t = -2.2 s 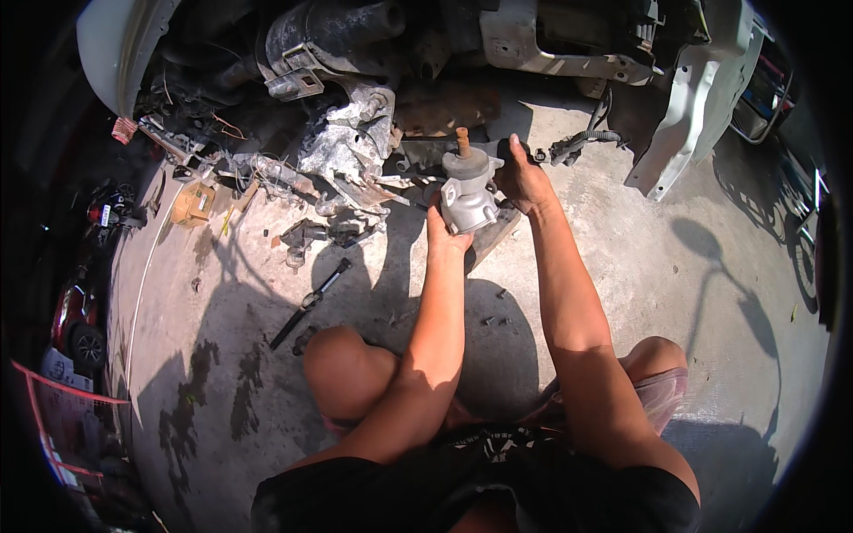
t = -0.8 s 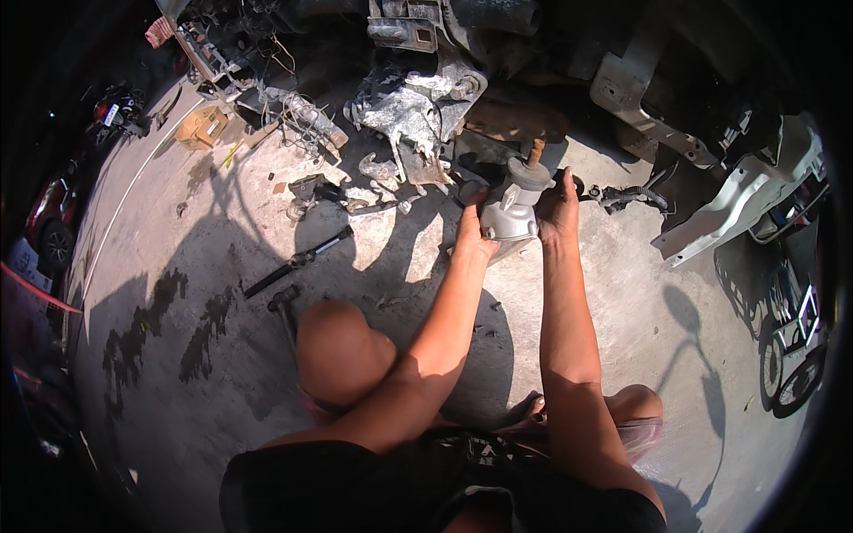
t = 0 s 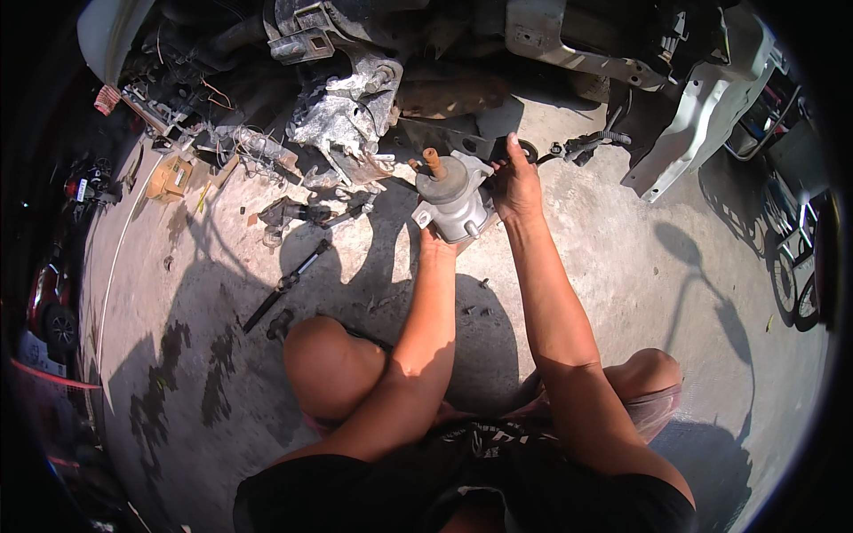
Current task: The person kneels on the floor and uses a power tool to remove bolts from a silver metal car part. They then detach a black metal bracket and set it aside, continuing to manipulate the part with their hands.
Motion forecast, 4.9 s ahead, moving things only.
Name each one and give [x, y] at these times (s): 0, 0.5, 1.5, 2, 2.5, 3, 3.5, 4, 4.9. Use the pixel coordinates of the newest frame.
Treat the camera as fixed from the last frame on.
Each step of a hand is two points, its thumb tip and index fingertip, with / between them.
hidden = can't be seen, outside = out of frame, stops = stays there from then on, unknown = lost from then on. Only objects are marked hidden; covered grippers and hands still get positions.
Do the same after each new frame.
silver engine mount with rusty stud: [452, 200] [467, 198] [463, 333] [461, 315] stops
dark metal bracket plate with holes: [475, 147] [487, 153] [498, 155] [483, 152] [474, 147] [461, 137] [461, 140] [458, 144] [433, 131]
left hand: [426, 178]/[446, 171] [442, 175]/[463, 171] [465, 335]/[452, 303] [444, 165]/[436, 172] [434, 123]/[455, 129] [419, 128]/[436, 125] [420, 130]/[436, 130] [418, 134]/[433, 132] [407, 135]/[418, 138]
right hand: [513, 136]/[499, 136] [513, 152]/[505, 153] [569, 140]/[556, 141] [553, 131]/[544, 136] [544, 108]/[534, 120] [494, 124]/[495, 127] [490, 147]/[500, 136] [493, 144]/[493, 149] [484, 149]/[482, 142]

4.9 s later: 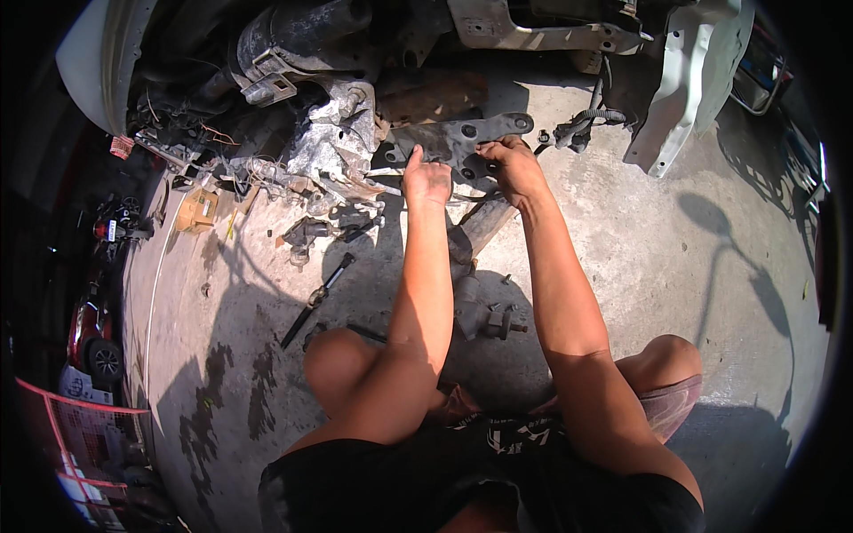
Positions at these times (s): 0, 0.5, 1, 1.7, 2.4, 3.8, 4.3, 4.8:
dark metal bracket plate with holes: [453, 141] [472, 146] [475, 147] [471, 145] [476, 144] [474, 145] [470, 161] [483, 178]
right hand: [500, 154]/[499, 148] [502, 154]/[501, 149] [503, 155]/[501, 151] [497, 154]/[496, 149] [498, 154]/[498, 152] [499, 154]/[498, 151] [493, 170]/[493, 162] [503, 153]/[506, 180]

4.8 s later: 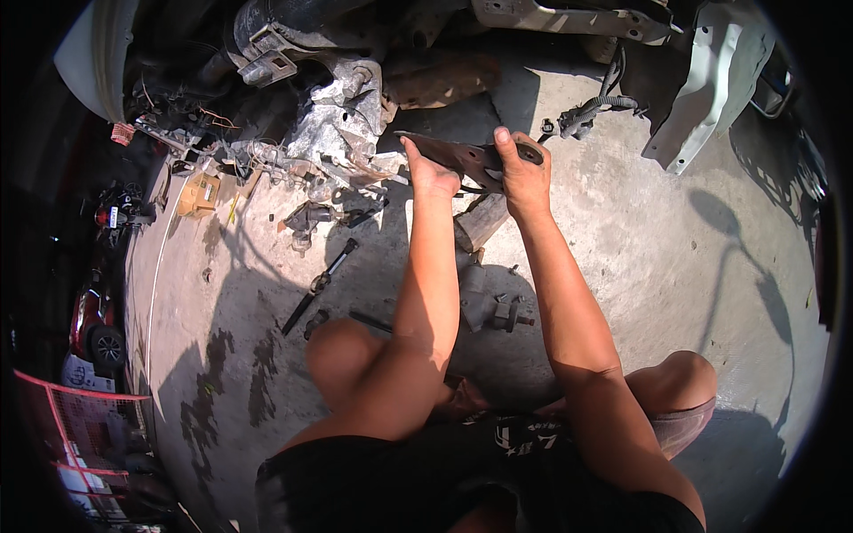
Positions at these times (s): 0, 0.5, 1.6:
dark metal bracket plate with holes: [467, 157] [466, 160] [437, 301]
left hand: [398, 138]/[433, 130] [392, 134]/[431, 123] [425, 237]/[458, 259]
right hand: [489, 130]/[493, 160] [491, 133]/[502, 167] [436, 80]/[443, 73]

